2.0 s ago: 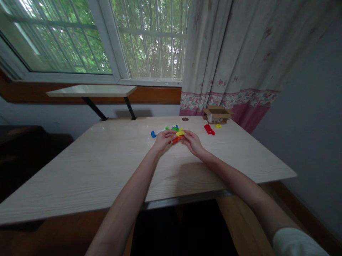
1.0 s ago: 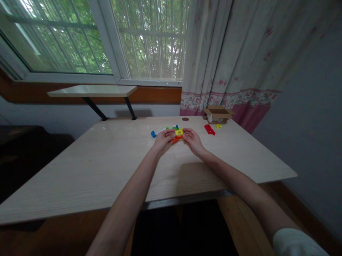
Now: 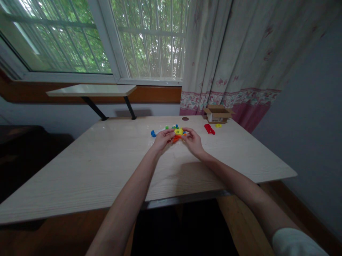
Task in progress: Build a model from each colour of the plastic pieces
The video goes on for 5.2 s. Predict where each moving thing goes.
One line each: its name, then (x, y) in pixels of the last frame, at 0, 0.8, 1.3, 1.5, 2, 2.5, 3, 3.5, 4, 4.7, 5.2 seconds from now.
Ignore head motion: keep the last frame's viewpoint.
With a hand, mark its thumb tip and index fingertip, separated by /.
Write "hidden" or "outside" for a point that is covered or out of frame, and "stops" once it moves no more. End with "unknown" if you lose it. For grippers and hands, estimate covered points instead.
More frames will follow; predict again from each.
yellow plastic block piece: (179, 132) (179, 134) (178, 134) (179, 133) (179, 132) (178, 133) (179, 133) (180, 133) (220, 123) (220, 127) (220, 127)
right hand: (182, 136)/(182, 129) (180, 138)/(180, 132) (180, 138)/(181, 133) (180, 138)/(180, 131) (181, 137)/(183, 131) (181, 136)/(182, 134) (181, 136)/(182, 132) (180, 138)/(181, 131) (218, 125)/(221, 121) (219, 129)/(223, 127) (219, 129)/(223, 127)

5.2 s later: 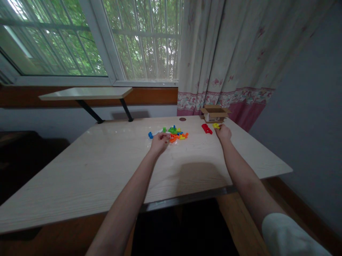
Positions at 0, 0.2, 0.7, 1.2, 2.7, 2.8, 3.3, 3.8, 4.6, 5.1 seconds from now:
small yellow plastic piece: (182, 137) (182, 137) (182, 137) (182, 137) (180, 133) (179, 133) (176, 134) (175, 135) (177, 135) (181, 134)
right hand: (216, 128)/(220, 127) (216, 128)/(220, 127) (215, 129)/(217, 126) (216, 128)/(217, 125) (182, 133)/(182, 130) (182, 134)/(181, 131) (181, 136)/(180, 132) (180, 138)/(179, 134) (179, 137)/(179, 133) (182, 133)/(182, 133)

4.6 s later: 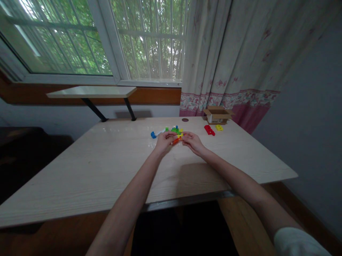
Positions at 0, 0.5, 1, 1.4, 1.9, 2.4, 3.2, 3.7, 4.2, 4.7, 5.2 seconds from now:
small yellow plastic piece: (180, 135) (184, 135) (181, 135) (181, 136) (178, 135) (175, 135) (180, 134) (179, 134) (181, 134) (182, 134) (219, 127)
right hand: (182, 137)/(182, 133) (185, 134)/(185, 134) (184, 135)/(182, 135) (184, 135)/(182, 136) (183, 135)/(182, 136) (182, 139)/(180, 136) (181, 139)/(182, 133) (181, 138)/(181, 133) (181, 138)/(183, 131) (182, 137)/(182, 132) (220, 127)/(222, 125)

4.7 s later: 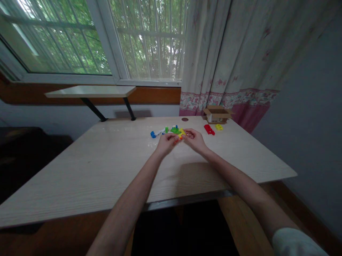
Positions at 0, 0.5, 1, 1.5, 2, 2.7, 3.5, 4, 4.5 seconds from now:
small yellow plastic piece: (182, 134) (219, 126) (223, 131) stops
left hand: (180, 137)/(178, 137) (177, 135)/(176, 135) (176, 133)/(174, 135) stops
right hand: (182, 136)/(182, 131) (220, 126)/(222, 125) (223, 133)/(226, 133) (223, 132)/(227, 132) (223, 132)/(226, 132) (223, 131)/(227, 132) (206, 126)/(206, 124) (181, 132)/(178, 130) (183, 131)/(181, 130)

